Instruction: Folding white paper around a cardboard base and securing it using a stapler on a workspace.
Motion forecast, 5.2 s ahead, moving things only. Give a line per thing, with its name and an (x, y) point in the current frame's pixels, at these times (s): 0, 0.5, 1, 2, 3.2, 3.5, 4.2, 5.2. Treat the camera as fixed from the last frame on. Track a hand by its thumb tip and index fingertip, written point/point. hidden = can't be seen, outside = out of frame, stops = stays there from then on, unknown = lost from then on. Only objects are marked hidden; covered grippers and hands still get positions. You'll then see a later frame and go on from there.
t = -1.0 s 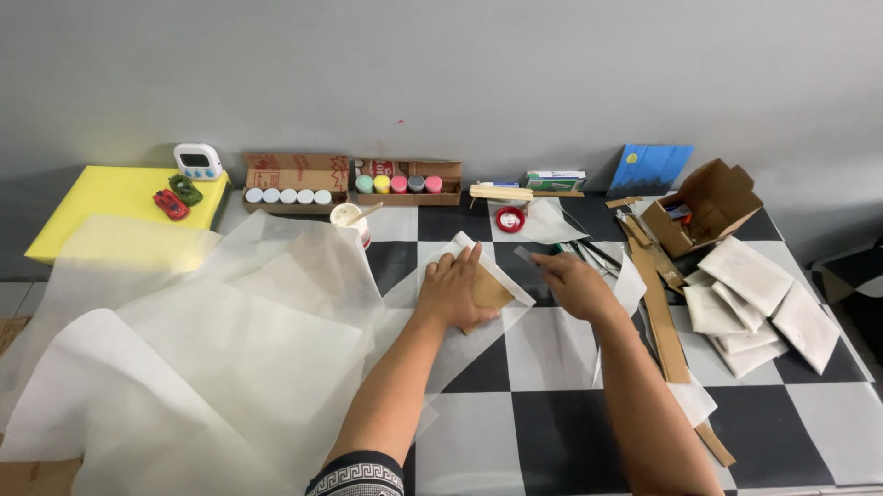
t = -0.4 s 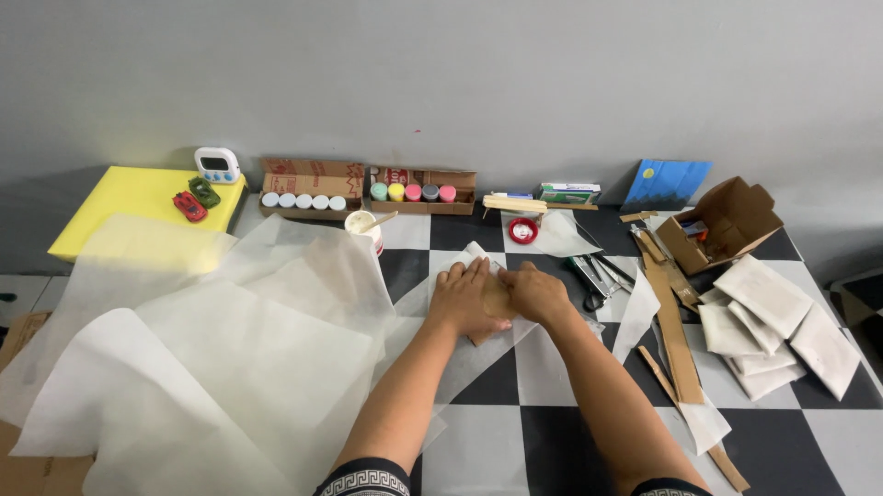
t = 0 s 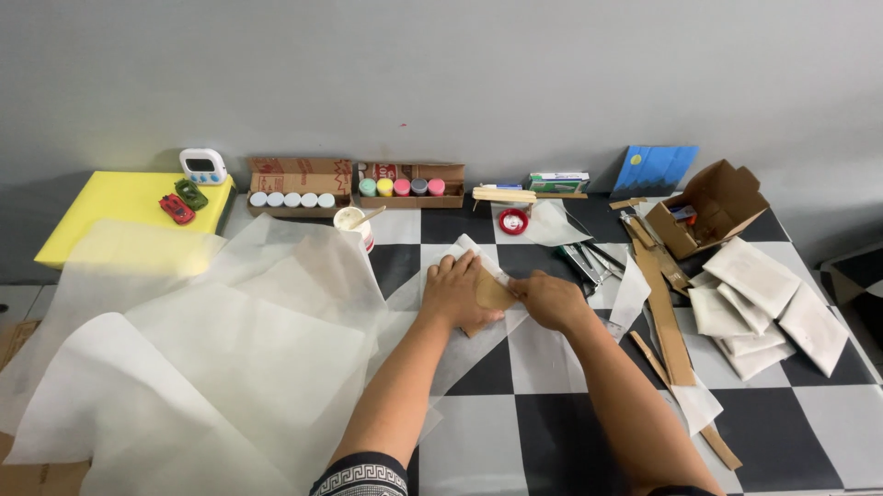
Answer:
brown cardboard square: (488, 293) (488, 295) (490, 290) (489, 294) (466, 288) stops
white paper sheet with folded edge: (454, 322) (455, 323) (456, 319) (453, 324) (440, 321) stops
clear plastic ruler: (563, 316) (588, 339) (534, 272) (569, 317) (584, 338) stops
left hand: (506, 317)/(479, 260) (507, 317)/(478, 260) (502, 315)/(472, 247) (503, 315)/(485, 262) (519, 329)/(519, 291) (522, 330)/(521, 293) (531, 341)/(512, 281) (519, 315)/(519, 289)
right hand: (523, 295)/(509, 290) (557, 327)/(542, 316) (508, 260)/(497, 252) (532, 302)/(520, 296) (550, 322)/(535, 311) stops

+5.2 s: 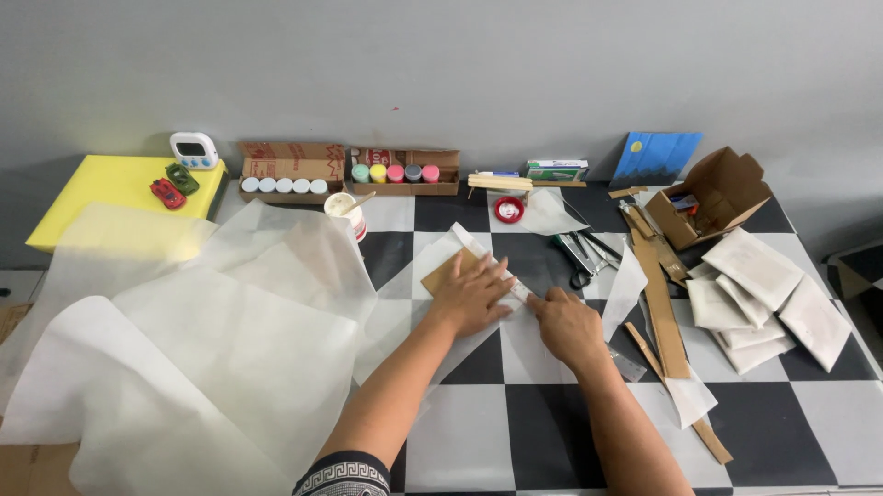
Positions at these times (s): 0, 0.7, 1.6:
clear plastic ruler: (578, 331) (578, 307) (599, 338)
left hand: (515, 307)/(516, 280) (505, 302)/(500, 258) (346, 290)/(344, 279)
right hand: (543, 313)/(530, 303) (571, 295)/(568, 276) (503, 287)/(507, 288)

